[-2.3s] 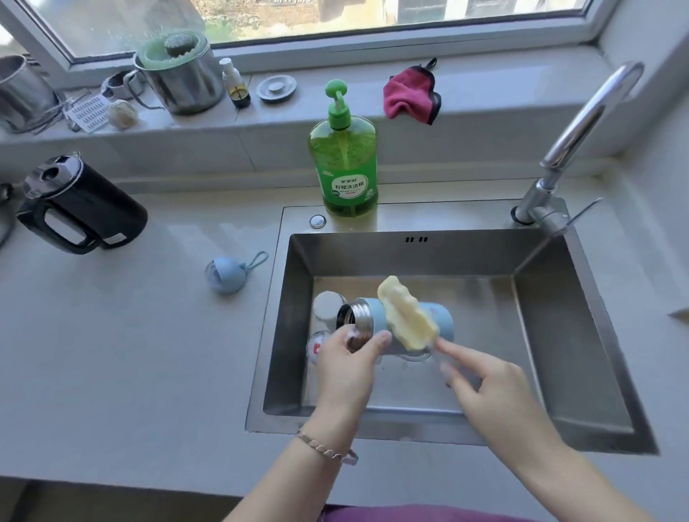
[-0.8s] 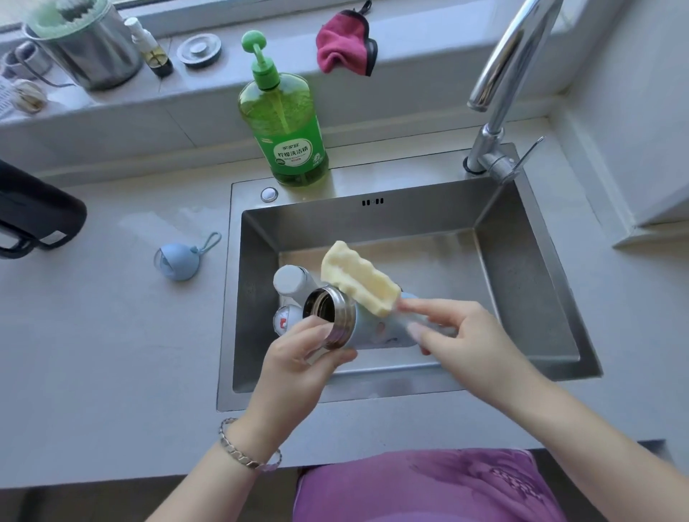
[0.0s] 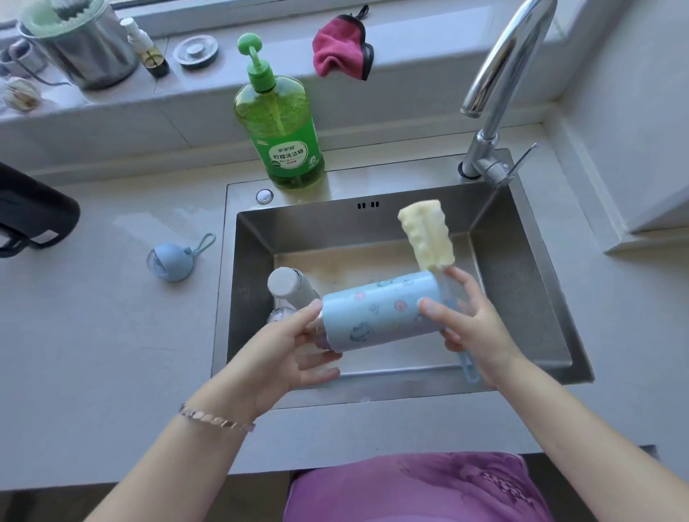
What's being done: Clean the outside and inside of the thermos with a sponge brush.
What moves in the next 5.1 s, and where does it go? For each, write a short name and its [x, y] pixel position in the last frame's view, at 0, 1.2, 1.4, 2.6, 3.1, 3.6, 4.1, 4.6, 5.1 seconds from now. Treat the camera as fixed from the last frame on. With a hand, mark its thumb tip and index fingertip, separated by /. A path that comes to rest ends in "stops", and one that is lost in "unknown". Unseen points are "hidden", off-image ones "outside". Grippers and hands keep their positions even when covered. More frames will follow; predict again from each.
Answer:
light blue thermos: [377, 312] [350, 312] [357, 317] [376, 325] [347, 315] [341, 315] [355, 334] [340, 319] [388, 307]
yellow sponge brush with blue handle: [431, 248] [368, 282] [397, 286] [400, 285] [408, 284] [355, 303] [362, 291] [406, 305] [396, 266]
left hand: [337, 311]/[345, 322] [332, 326]/[336, 339] [327, 331]/[338, 345] [338, 342]/[346, 343] [308, 314]/[326, 317] [319, 317]/[326, 340] [327, 343]/[332, 347] [306, 329]/[317, 338] [341, 328]/[346, 335]
right hand: [419, 306]/[429, 267] [403, 311]/[388, 289] [424, 308]/[408, 290] [418, 298]/[399, 319] [441, 305]/[427, 286] [391, 337]/[375, 319] [402, 320]/[386, 315] [428, 323]/[419, 320] [432, 283]/[409, 295]

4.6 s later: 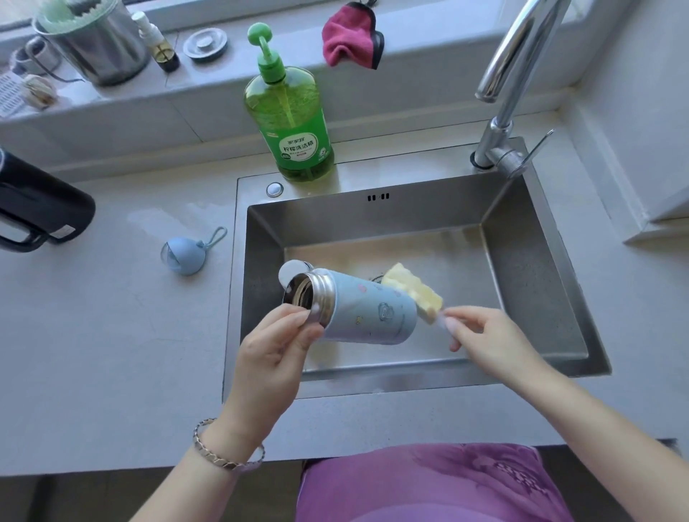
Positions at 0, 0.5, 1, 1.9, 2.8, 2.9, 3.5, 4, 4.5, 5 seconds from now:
light blue thermos: [353, 308] [401, 297] [397, 308] [351, 294] [347, 308] [346, 306] [324, 288] [332, 295] [328, 296] [353, 312]
yellow sponge brush with blue handle: [418, 296] [409, 256] [421, 242] [370, 307] [390, 279] [387, 278] [398, 290] [409, 271] [402, 288] [403, 278]
left hand: [319, 318]/[331, 327] [354, 318]/[358, 325] [410, 349]/[383, 269] [383, 325]/[357, 274] [378, 336]/[350, 275] [378, 334]/[352, 276] [360, 313]/[330, 258] [361, 324]/[334, 267] [362, 323]/[331, 268] [379, 339]/[353, 278]
right hand: [441, 313]/[432, 311] [446, 272]/[422, 285] [396, 305]/[409, 268] [416, 337]/[397, 310] [420, 314]/[407, 292] [415, 318]/[402, 296] [426, 335]/[409, 310] [454, 301]/[435, 280] [432, 318]/[417, 301] [444, 307]/[423, 292]

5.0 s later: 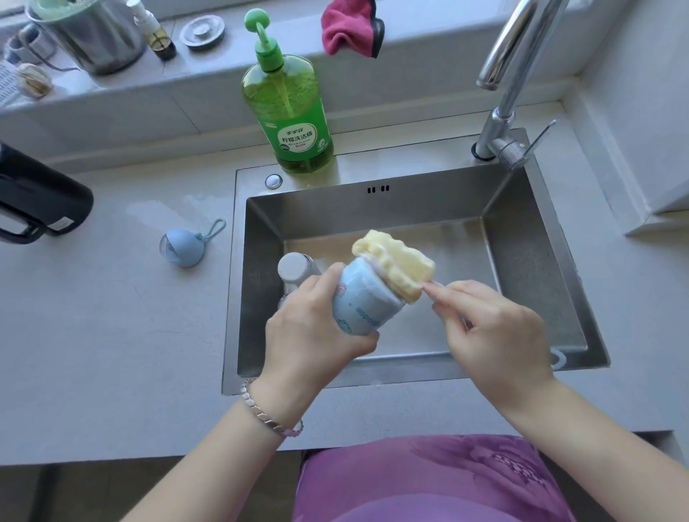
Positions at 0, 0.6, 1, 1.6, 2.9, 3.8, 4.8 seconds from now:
light blue thermos: [351, 303] [357, 323] [356, 298] [326, 294] [315, 294] [314, 298] [313, 342]
yellow sponge brush with blue handle: [402, 269] [396, 261] [419, 239] [407, 265] [396, 258] [386, 278] [375, 336]
left hand: [378, 331]/[352, 269] [364, 346]/[379, 279] [371, 328]/[328, 248] [363, 302]/[328, 264] [332, 316]/[309, 249] [346, 294]/[316, 262] [313, 376]/[329, 306]
right hand: [442, 298]/[422, 284] [383, 313]/[399, 281] [382, 297]/[409, 273] [437, 314]/[424, 298] [463, 306]/[430, 272] [421, 315]/[399, 285] [404, 336]/[432, 349]

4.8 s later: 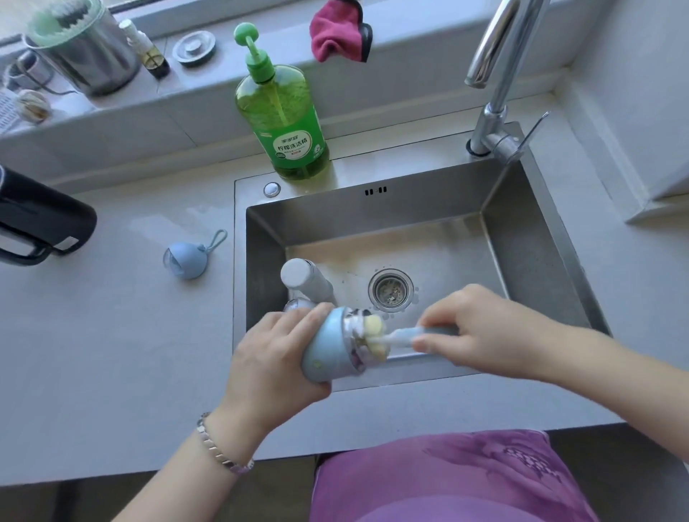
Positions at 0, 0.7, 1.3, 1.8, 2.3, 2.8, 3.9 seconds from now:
light blue thermos: [319, 347] [331, 354] [323, 348] [332, 349] [360, 340] [344, 334] [339, 355]
yellow sponge brush with blue handle: [379, 338] [388, 336] [391, 348] [378, 326] [398, 323] [395, 312] [388, 336]
left hand: [321, 381]/[332, 310] [331, 392]/[341, 316] [321, 387]/[331, 313] [355, 381]/[340, 309] [373, 365]/[363, 300] [369, 352]/[350, 291] [360, 387]/[355, 319]
right hand: [408, 336]/[436, 348] [418, 330]/[432, 338] [419, 351]/[426, 361] [471, 321]/[447, 283] [412, 276]/[382, 318] [450, 250]/[420, 299] [444, 248]/[429, 301]

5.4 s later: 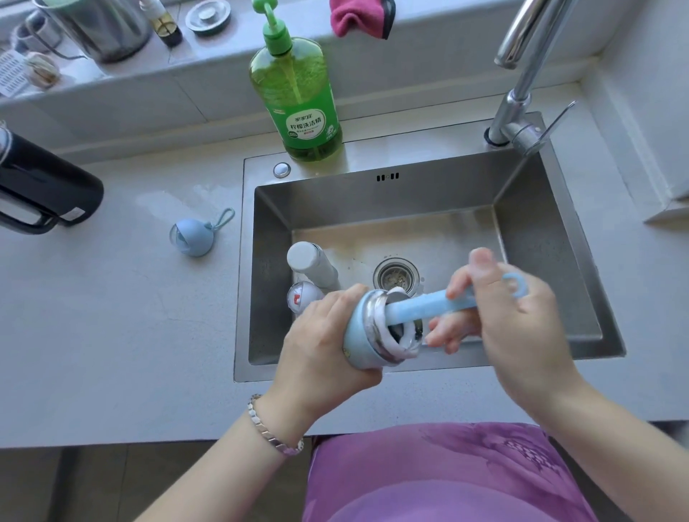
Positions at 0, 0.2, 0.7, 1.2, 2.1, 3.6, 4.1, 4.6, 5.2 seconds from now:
light blue thermos: [364, 332] [362, 343] [365, 348] [363, 351] [353, 333] [360, 288] [351, 263] [334, 230] [333, 238]
yellow sponge brush with blue handle: [415, 309] [416, 315] [409, 332] [403, 336] [404, 325] [450, 314] [428, 299] [390, 277] [370, 278]
left hand: [378, 365]/[374, 294] [381, 381]/[381, 307] [381, 387]/[389, 311] [378, 388]/[383, 309] [372, 363]/[367, 292] [377, 313]/[368, 265] [364, 293]/[353, 226] [247, 276]/[250, 262] [204, 242]/[179, 207]
right hand: [478, 249]/[452, 298] [474, 257]/[451, 301] [436, 320]/[426, 336] [429, 311]/[411, 330] [456, 264]/[419, 310] [380, 258]/[377, 258] [372, 248]/[358, 236] [341, 218]/[343, 212] [336, 230]/[334, 240]

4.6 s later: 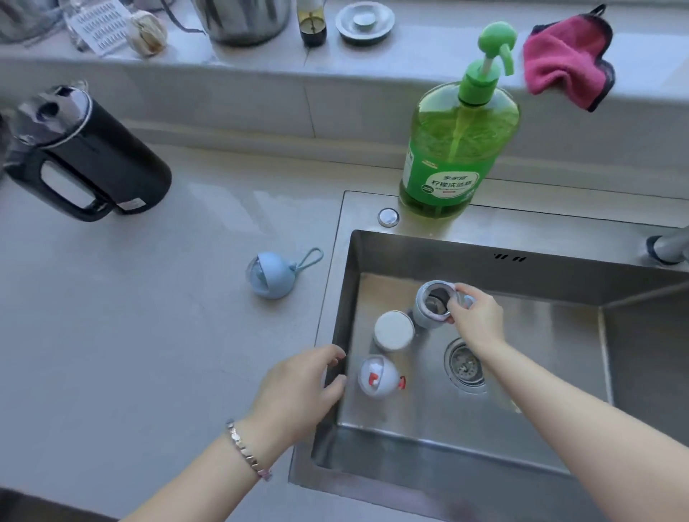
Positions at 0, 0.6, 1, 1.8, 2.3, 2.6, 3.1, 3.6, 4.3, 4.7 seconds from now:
yellow sponge brush with blue handle: [502, 392] [484, 393] [514, 387] outside outside outside outside outside outside outside
blue round lid with loop strap: [270, 274] [277, 276] [318, 308] [559, 479] [649, 514] [647, 477] outside outside [622, 515] outside
left hand: [347, 365]/[349, 341] [287, 289]/[267, 238] [328, 332]/[318, 287] outside/[524, 424] outside/[657, 452] outside/[637, 441] outside/[669, 476] outside outside/[659, 473] outside
right hand: [450, 297]/[449, 286] [444, 312]/[437, 322] [553, 342]/[526, 368] outside outside outside outside outside outside outside

